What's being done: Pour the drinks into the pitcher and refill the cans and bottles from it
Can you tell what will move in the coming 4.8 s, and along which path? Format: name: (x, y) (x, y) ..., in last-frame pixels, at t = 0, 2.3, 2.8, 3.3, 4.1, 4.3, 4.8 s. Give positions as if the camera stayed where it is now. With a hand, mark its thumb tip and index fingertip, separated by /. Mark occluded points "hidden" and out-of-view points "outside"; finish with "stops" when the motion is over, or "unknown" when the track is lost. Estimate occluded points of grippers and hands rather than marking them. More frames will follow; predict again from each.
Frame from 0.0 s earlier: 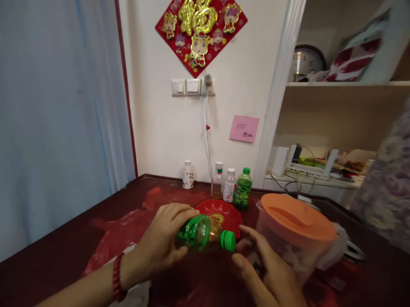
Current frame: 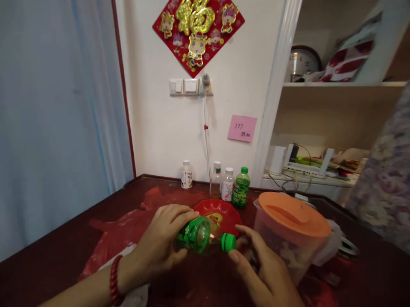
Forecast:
green plastic bottle: (199, 235) (218, 202) stops
green bottle cap: (228, 243) (226, 290) hidden hidden hidden hidden hidden
clear pitcher with orange lid: (287, 239) (292, 243) (280, 215) (270, 192) (264, 178) (263, 176) (261, 173)
left hand: (178, 242)/(199, 216) (221, 210)/(217, 192) (218, 212)/(217, 193) (218, 214)/(215, 194) stops
right hand: (234, 254)/(233, 235) (320, 229)/(297, 224) unknown

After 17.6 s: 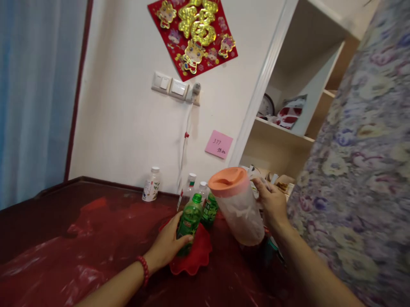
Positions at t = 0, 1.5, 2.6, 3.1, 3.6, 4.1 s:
green bottle cap: hidden outside (205, 201) (194, 202) stops
clear pitcher with orange lid: (237, 207) (233, 240) (241, 239) stops
left hand: (191, 236)/(190, 211) (195, 234)/(189, 215) (191, 243)/(188, 214) stops
right hand: (254, 179)/(258, 192) (293, 257)/(309, 247) (207, 204)/(198, 195) (199, 204)/(190, 198) unknown

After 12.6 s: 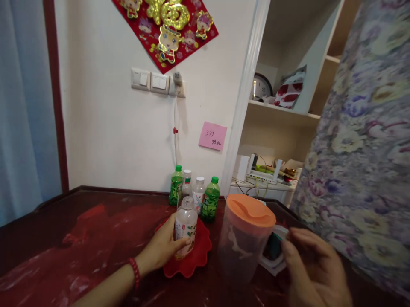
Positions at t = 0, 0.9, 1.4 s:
clear pitcher with orange lid: (245, 240) (245, 241) (236, 235)
right hand: (282, 244)/(288, 239) (278, 243)/(277, 259) (257, 200)/(257, 206)

